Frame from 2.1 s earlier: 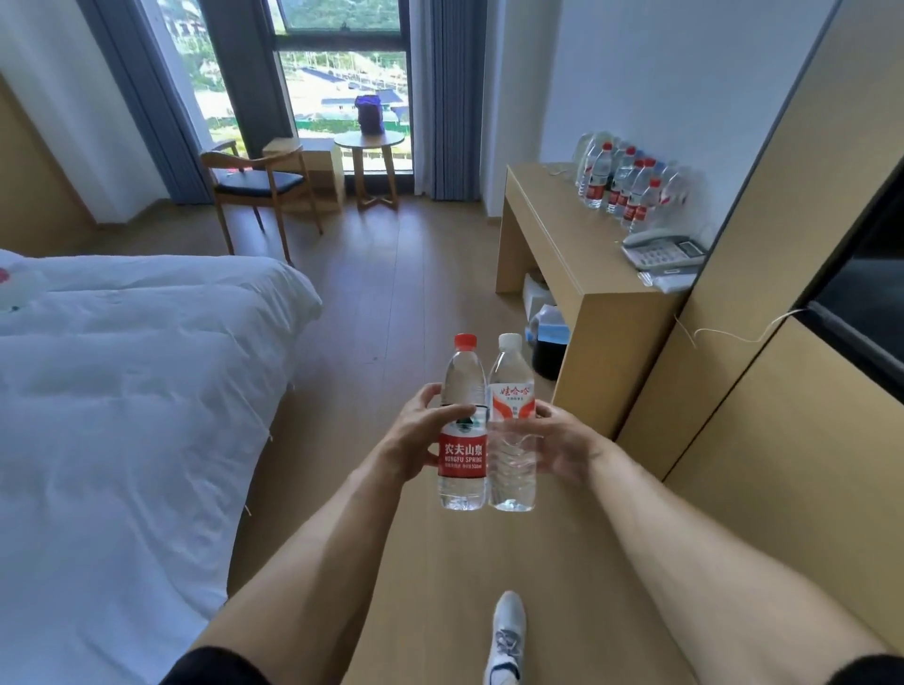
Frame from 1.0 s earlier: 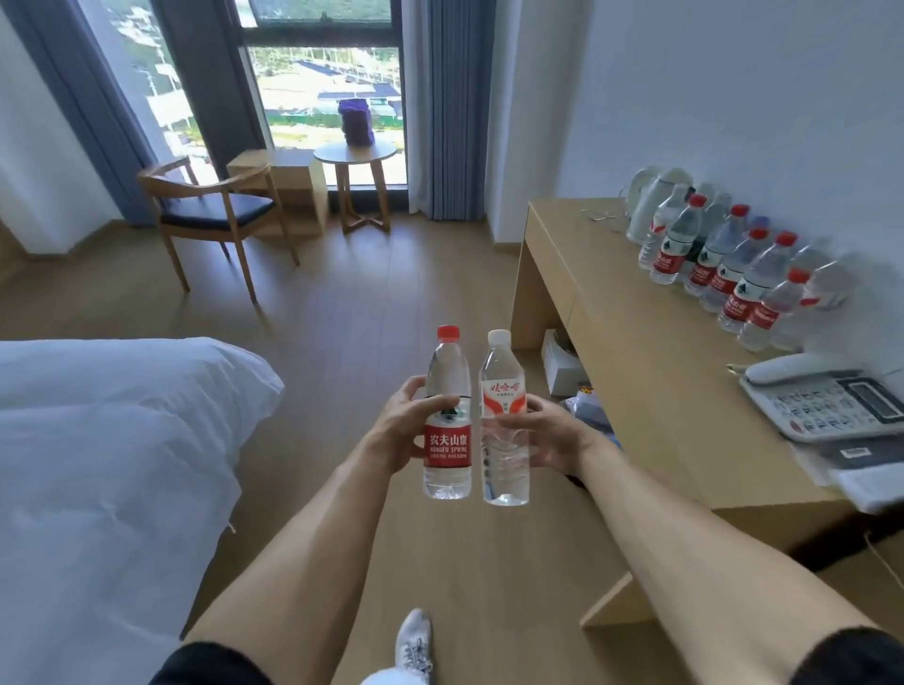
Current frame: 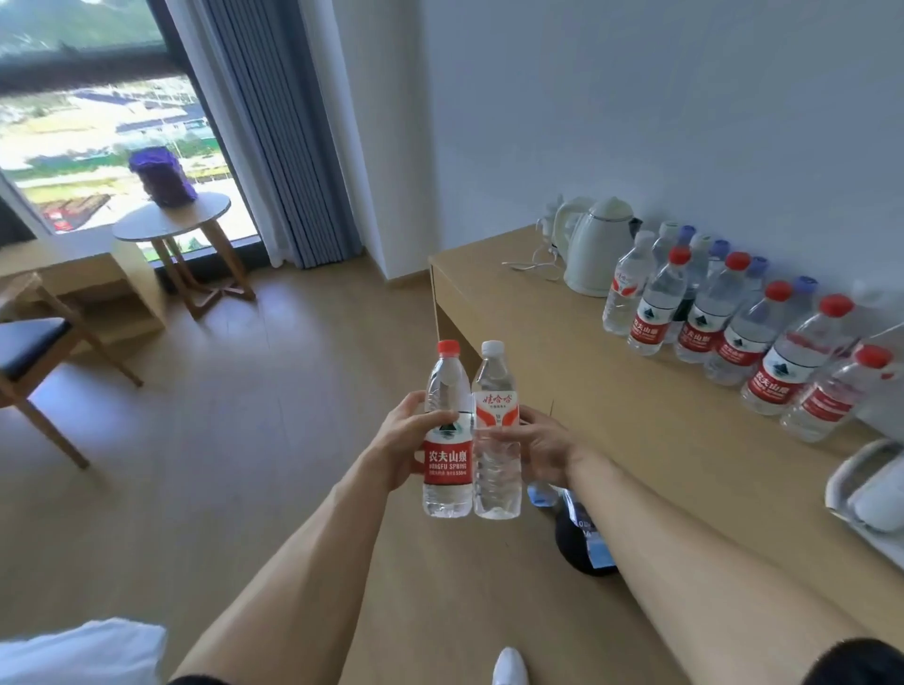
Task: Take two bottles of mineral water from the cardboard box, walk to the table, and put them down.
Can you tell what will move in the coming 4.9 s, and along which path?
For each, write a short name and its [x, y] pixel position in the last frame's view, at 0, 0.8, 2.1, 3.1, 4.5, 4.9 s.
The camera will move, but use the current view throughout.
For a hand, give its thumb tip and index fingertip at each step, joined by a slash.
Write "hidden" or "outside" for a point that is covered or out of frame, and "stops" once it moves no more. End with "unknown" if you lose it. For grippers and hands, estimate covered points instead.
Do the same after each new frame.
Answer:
red-capped water bottle with red label: [448, 434] [614, 334] [659, 330] [672, 311] [679, 309] [679, 309]
white-capped water bottle with red-and-white label: [496, 434] [652, 353] [696, 351] [694, 343] [715, 331] [718, 330]
left hand: [459, 417]/[446, 401] [626, 328]/[632, 315] [654, 346]/[673, 313] [692, 292]/[702, 282] [702, 292]/[712, 276] [701, 291]/[709, 275]
right hand: [481, 438]/[481, 419] [632, 352]/[654, 348] [670, 359]/[718, 344] [689, 352]/[728, 327] [715, 333]/[753, 316] [718, 332]/[753, 312]

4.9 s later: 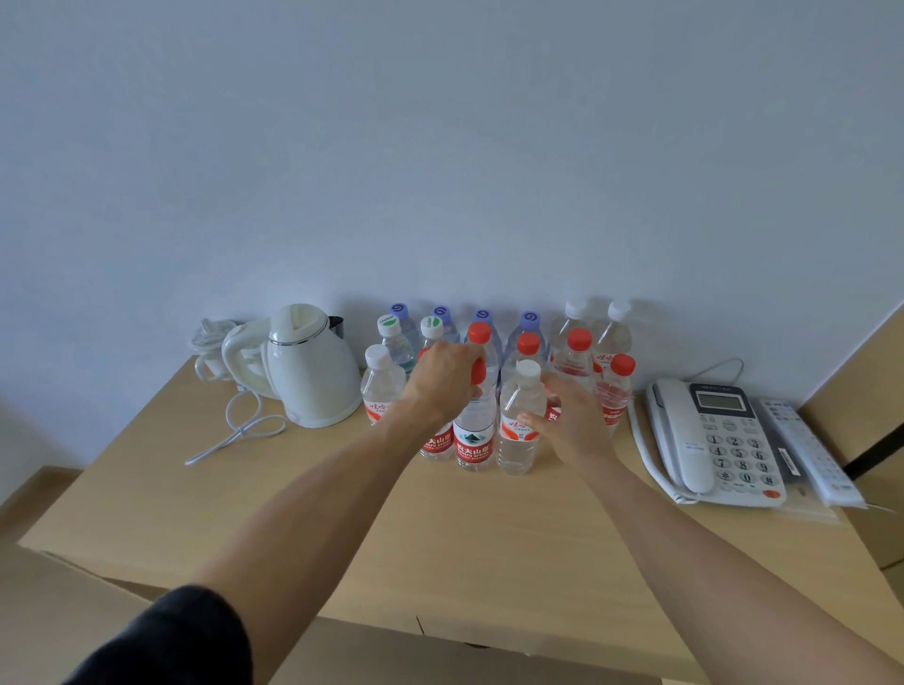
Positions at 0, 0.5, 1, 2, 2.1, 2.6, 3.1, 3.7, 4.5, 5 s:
left hand: [478, 387]/[472, 366] [480, 380]/[474, 359] [478, 376]/[474, 361] [480, 375]/[478, 356] [479, 374]/[479, 355] [477, 372]/[477, 356] [479, 374]/[479, 357] [467, 342]/[471, 329] [747, 371]/[730, 344] outside
right hand: [519, 418]/[528, 378] [519, 411]/[527, 370] [520, 412]/[529, 370] [524, 413]/[532, 372] [525, 413]/[533, 373] [526, 414]/[534, 372] [522, 413]/[534, 373] [533, 396]/[542, 361] [782, 416]/[808, 395] outside

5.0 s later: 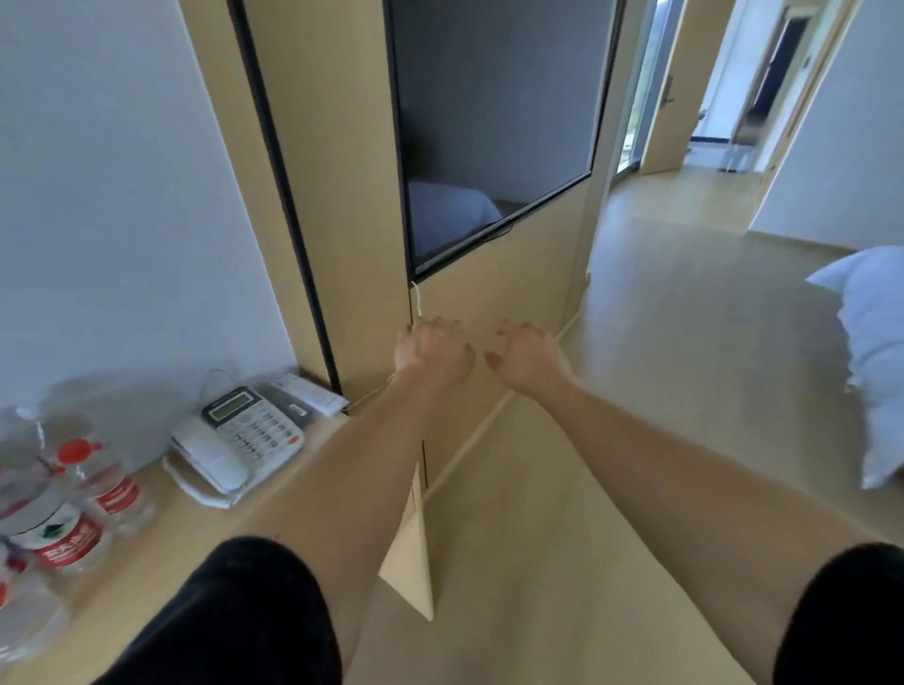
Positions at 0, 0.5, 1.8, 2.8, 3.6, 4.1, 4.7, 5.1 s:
left hand: [465, 344]/[453, 337] [698, 338]/[680, 337] [747, 255]/[741, 252] [795, 208]/[788, 206] [796, 183]/[790, 181] [817, 166]/[811, 165] [829, 152]/[828, 151] [833, 151]/[834, 150]
right hand: [485, 353]/[497, 335] [753, 358]/[768, 348] [789, 275]/[804, 274] [830, 222]/[840, 222] [820, 195]/[829, 195] [834, 176]/[839, 177] [840, 153]/[850, 153] [849, 153]/[859, 153]

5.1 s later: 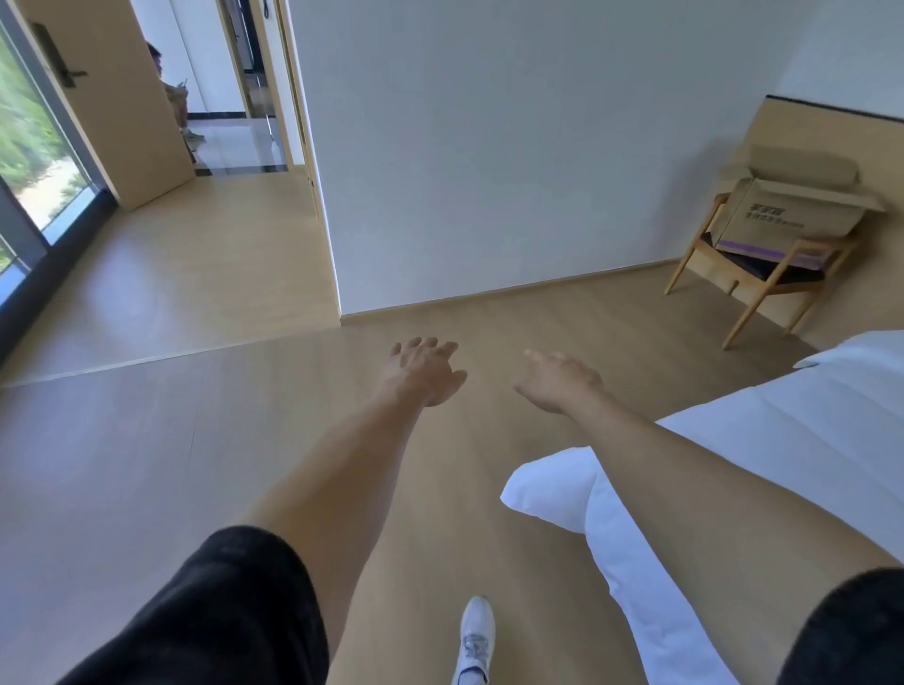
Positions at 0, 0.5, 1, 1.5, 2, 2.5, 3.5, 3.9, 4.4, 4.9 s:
left hand: [462, 368]/[452, 341] [487, 265]/[481, 251] [558, 236]/[558, 228] [604, 203]/[609, 198] [665, 194]/[667, 193] [739, 185]/[744, 185] [843, 187]/[848, 188] [852, 180]/[850, 179] [834, 170]/[827, 169] [821, 171]/[812, 173]
right hand: [515, 381]/[528, 354] [520, 285]/[531, 271] [584, 255]/[598, 250] [621, 214]/[640, 211] [679, 207]/[694, 207] [754, 198]/[772, 200] [864, 190]/[880, 194] [880, 180]/[892, 181] [863, 176]/[868, 175] [846, 180]/[851, 178]

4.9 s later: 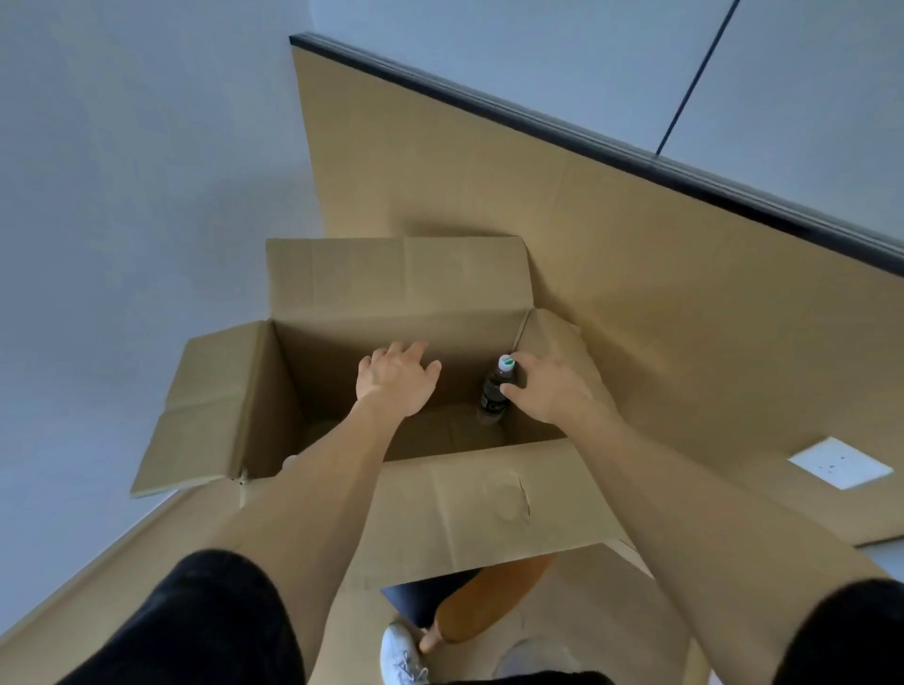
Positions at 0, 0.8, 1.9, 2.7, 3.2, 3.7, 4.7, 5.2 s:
white-capped water bottle with red-and-white label: [291, 463] [291, 463] hidden hidden [428, 411] [418, 414] [418, 414] [420, 393]
water bottle with green label: [496, 391] [488, 389] [474, 404] [456, 401] [452, 402] [452, 405] [449, 412] [455, 394]
left hand: [434, 359]/[422, 343] [374, 376]/[357, 367] [320, 465]/[312, 458] [357, 419]/[355, 418] [412, 406]/[414, 396] [417, 441]/[409, 405] [420, 443]/[410, 421] [427, 400]/[424, 395]
right hand: [503, 383]/[515, 352] [485, 385]/[488, 366] [477, 404]/[471, 386] [454, 409]/[449, 391] [448, 412]/[446, 396] [453, 422]/[449, 398] [448, 438]/[447, 408] [452, 404]/[447, 391]

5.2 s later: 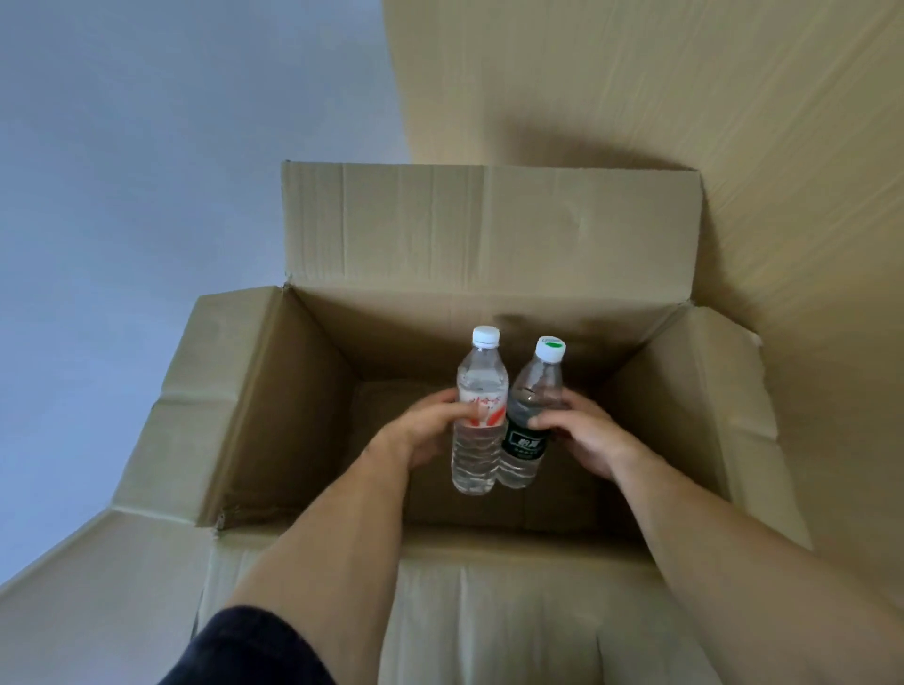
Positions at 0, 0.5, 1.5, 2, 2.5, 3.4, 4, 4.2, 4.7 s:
white-capped water bottle with red-and-white label: [480, 414] [471, 383] [308, 412] outside hidden hidden hidden hidden hidden
water bottle with green label: [531, 417] [538, 389] [393, 388] outside outside hidden hidden hidden hidden
left hand: [490, 419]/[490, 401] [474, 352]/[480, 367] [318, 391]/[324, 379] outside unknown
right hand: [525, 428]/[523, 397] [536, 361]/[515, 372] [350, 361]/[357, 386] outside unknown

